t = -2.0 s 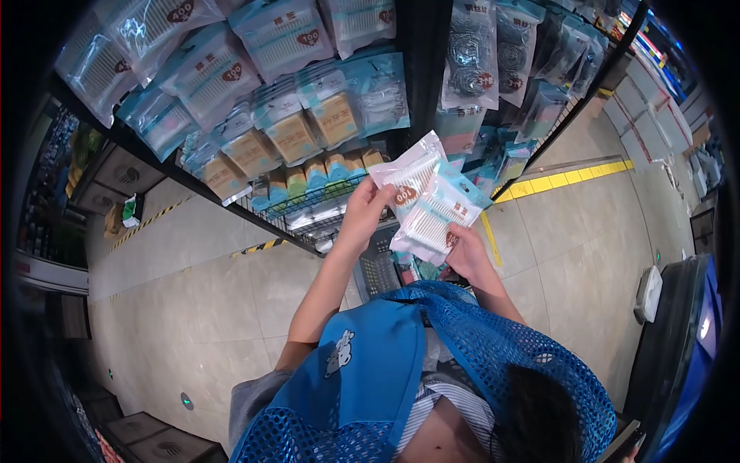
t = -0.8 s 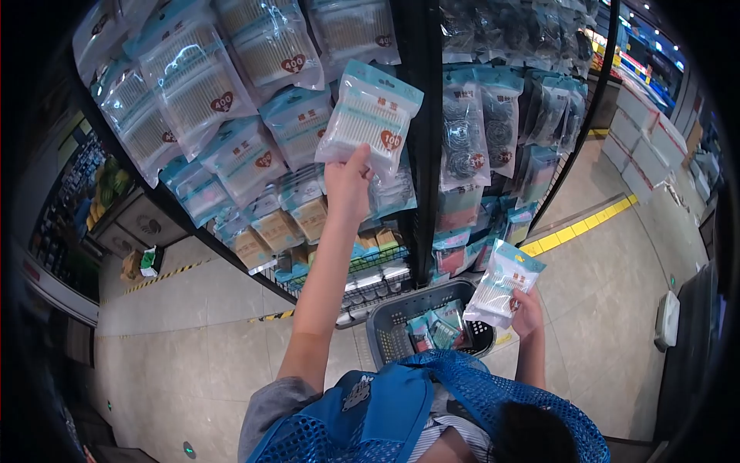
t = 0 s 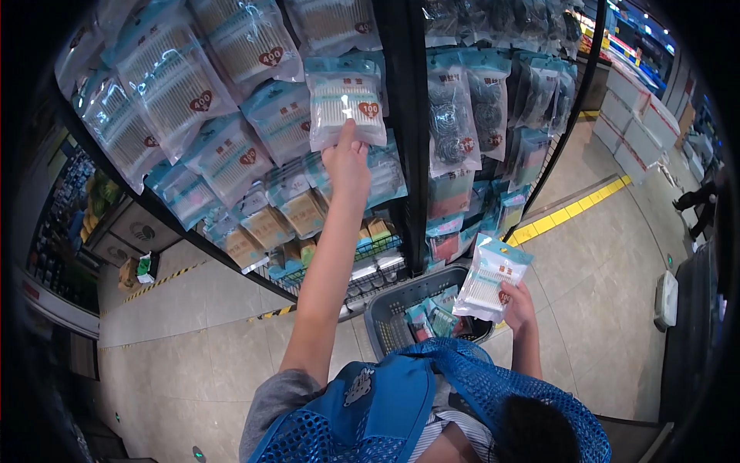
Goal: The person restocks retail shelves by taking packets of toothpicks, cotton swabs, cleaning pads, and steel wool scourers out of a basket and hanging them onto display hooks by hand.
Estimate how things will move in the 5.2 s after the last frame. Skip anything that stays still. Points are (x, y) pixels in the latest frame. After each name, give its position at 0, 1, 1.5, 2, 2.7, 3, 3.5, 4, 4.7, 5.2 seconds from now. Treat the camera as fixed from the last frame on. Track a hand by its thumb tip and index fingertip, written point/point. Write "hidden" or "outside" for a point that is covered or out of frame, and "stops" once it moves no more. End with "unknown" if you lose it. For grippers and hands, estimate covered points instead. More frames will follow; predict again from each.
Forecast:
cotton swab packet: (491, 279) (437, 211) (357, 105) (360, 101) hidden hidden hidden hidden hidden hidden
teal cleaning set packet with green sponge: (441, 317) (441, 317) (441, 317) (441, 317) (441, 317) (441, 317) (441, 317) (441, 317) (405, 322) (406, 327)
left hand: (350, 122)/(342, 116) (392, 295)/(395, 294) (377, 341)/(374, 342) (366, 360)/(364, 358) (350, 388)/(348, 389) (348, 355)/(346, 357) (421, 398)/(416, 396) (441, 415)/(439, 412) (432, 422)/(434, 418) (432, 418)/(433, 414)
right hand: (503, 285)/(500, 270) (457, 211)/(470, 166) (368, 93)/(365, 68) (368, 93)/(367, 75) (489, 377)/(484, 376) (483, 394)/(480, 392) (494, 385)/(493, 381) (448, 329)/(448, 324) (397, 341)/(407, 324) (415, 326)/(423, 316)

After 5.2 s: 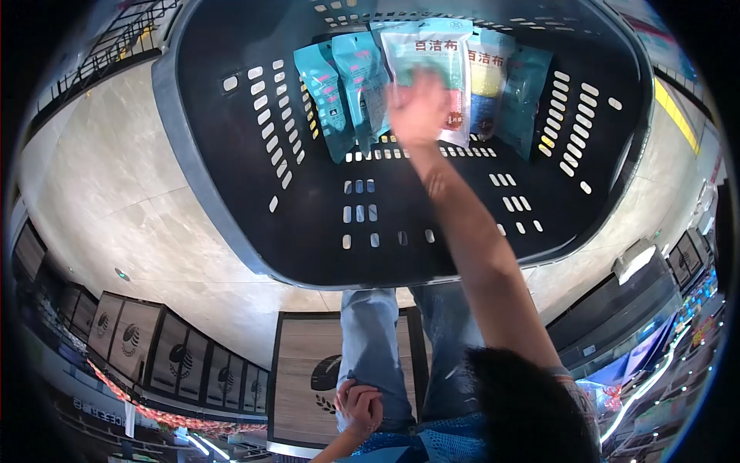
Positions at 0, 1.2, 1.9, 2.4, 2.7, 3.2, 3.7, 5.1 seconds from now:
teal cleaning set packet with red sponge: (524, 98) (521, 105) (433, 94) hidden hidden hidden hidden hidden
teal cleaning set packet with green sponge: (362, 83) (369, 84) (390, 79) (641, 339) hidden hidden hidden hidden
teal cleaning set packet with red sponge: (324, 98) (317, 78) (354, 63) (563, 233) hidden outside hidden hidden
left hand: (374, 399)/(378, 395) (371, 101)/(335, 93) (387, 119)/(372, 99) (554, 331)/(587, 312) unknown
right hand: (391, 89)/(427, 68) (504, 108)/(532, 104) (452, 113)/(460, 110) (584, 226)/(569, 198) (627, 462)/(630, 446) unknown

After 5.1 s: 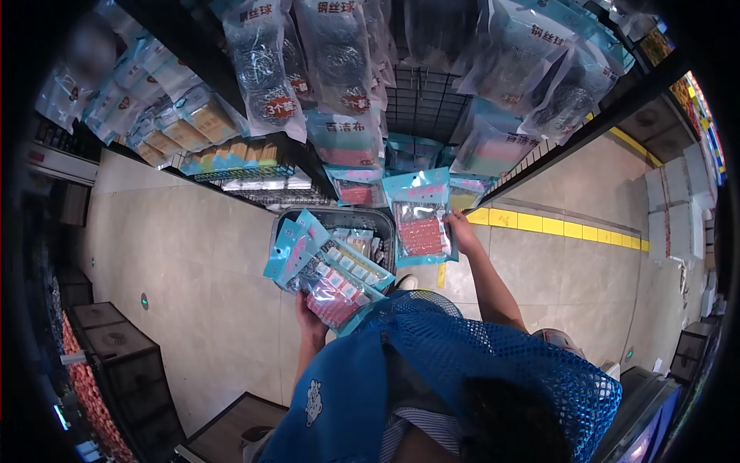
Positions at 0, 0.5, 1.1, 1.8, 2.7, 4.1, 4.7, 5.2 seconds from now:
teal cleaning set packet with red sponge: (420, 216) (420, 212) (419, 212) (418, 205) (418, 198) (411, 146) stops
teal cleaning set packet with green sponge: (353, 260) (356, 263) (358, 259) (350, 257) (346, 250) (421, 205) (422, 183) (412, 172)
teal cleaning set packet with red sponge: (320, 278) (317, 286) (318, 287) (312, 287) (309, 282) (312, 272) (314, 273) (372, 254)
left hand: (296, 292)/(317, 278) (299, 297)/(315, 284) (301, 297)/(315, 284) (297, 298)/(311, 284) (288, 290)/(305, 279) (300, 273)/(299, 266) (306, 274)/(301, 267) (359, 260)/(348, 244)
right hand: (445, 220)/(440, 212) (440, 217)/(438, 207) (441, 217)/(437, 208) (437, 207)/(433, 199) (438, 201)/(435, 194) (433, 207)/(437, 195) (430, 198)/(439, 192) (389, 256)/(384, 236)

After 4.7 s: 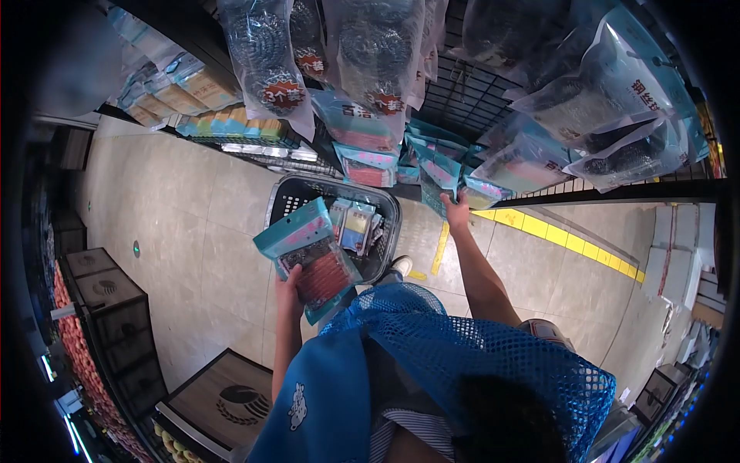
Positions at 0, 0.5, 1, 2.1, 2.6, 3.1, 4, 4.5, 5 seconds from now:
teal cleaning set packet with red sponge: (309, 259) (372, 248) (428, 199) (432, 192) (429, 177) (429, 177) hidden hidden hidden
yellow and blue scouring pad packet: (357, 226) (357, 226) (357, 226) (357, 226) (357, 226) (357, 226) (357, 226) (357, 226) (341, 223)
left hand: (300, 267)/(295, 257) (358, 262)/(348, 240) (324, 289)/(326, 285) (330, 321)/(324, 318) (329, 319)/(325, 317) (318, 294)/(316, 293) (292, 358)/(302, 364) (299, 367)/(308, 375) (299, 354)/(306, 361)
right hand: (443, 197)/(454, 192) (391, 259)/(388, 234) (440, 206)/(442, 197) (444, 193)/(446, 190) (447, 209)/(453, 207) (431, 291)/(430, 292) (342, 262)/(346, 258) (355, 232)/(363, 231) (332, 221)/(344, 215)

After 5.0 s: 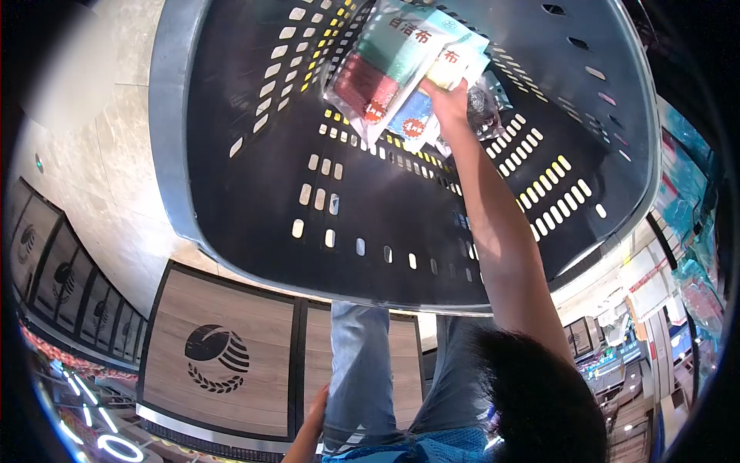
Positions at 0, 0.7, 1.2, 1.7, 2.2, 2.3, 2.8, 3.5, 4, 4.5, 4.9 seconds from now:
green and red scouring pad packet: (382, 66) (344, 59) (344, 59) (344, 59) (344, 59) (344, 59) (349, 54) (366, 56) (414, 87) hidden hidden
yellow and blue scouring pad packet: (434, 88) (379, 70) (377, 76) (390, 69) (368, 60) (366, 59) (386, 35) (405, 68) hidden hidden hidden
pink and green scouring pad packet: hidden (418, 69) (419, 77) (429, 80) (392, 34) (388, 24) (381, 32) (422, 49) outside hidden hidden
left hand: (327, 387)/(335, 385) (327, 385)/(335, 383) (333, 385)/(340, 382) (336, 383)/(343, 380) (339, 383)/(346, 378) (342, 383)/(349, 378) (344, 381)/(352, 377) (339, 381)/(346, 375) (331, 383)/(337, 376) outside unknown
right hand: (418, 81)/(449, 74) (414, 64)/(415, 67) (439, 105)/(450, 92) (417, 75)/(428, 72) (353, 66)/(376, 44) (353, 63)/(368, 47) (315, 51)/(358, 41) (368, 66)/(393, 66) (428, 112)/(437, 97) unknown

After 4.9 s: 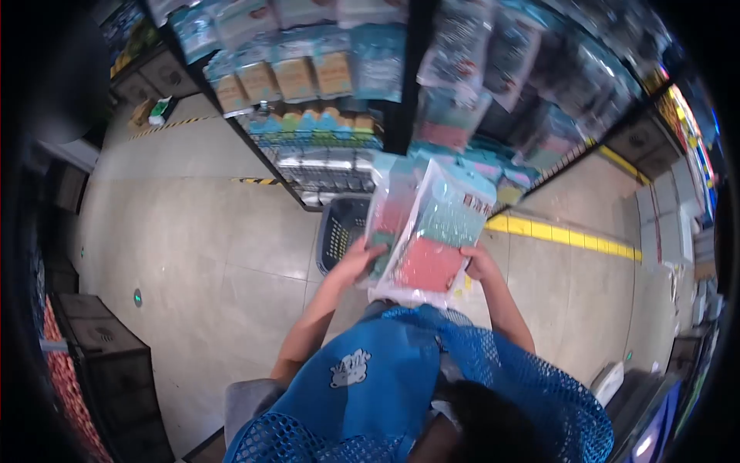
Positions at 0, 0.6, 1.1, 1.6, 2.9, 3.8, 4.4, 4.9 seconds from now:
green and red scouring pad packet: (439, 235) (565, 275) (575, 298) (569, 280) (549, 255) (560, 247) (550, 265) (546, 264)
yellow and blue scouring pad packet: hidden (552, 274) (569, 293) (564, 271) (554, 225) (547, 160) (543, 148) (529, 137)
pink and green scouring pad packet: (391, 218) (575, 230) (592, 172) (590, 170) (621, 135) (621, 135) hidden hidden
left hand: (384, 245)/(388, 236) (498, 224)/(493, 209) (521, 164)/(511, 155) (507, 173)/(498, 162) (505, 199)/(495, 194) (513, 161)/(506, 156) (508, 151)/(502, 146) (497, 131)/(485, 129)
right hand: (464, 251)/(455, 233) (574, 293)/(565, 276) (584, 314)/(578, 297) (583, 294)/(570, 280) (568, 271)/(558, 258) (570, 269)/(565, 255) (560, 283)/(556, 274) (557, 281)/(552, 272)

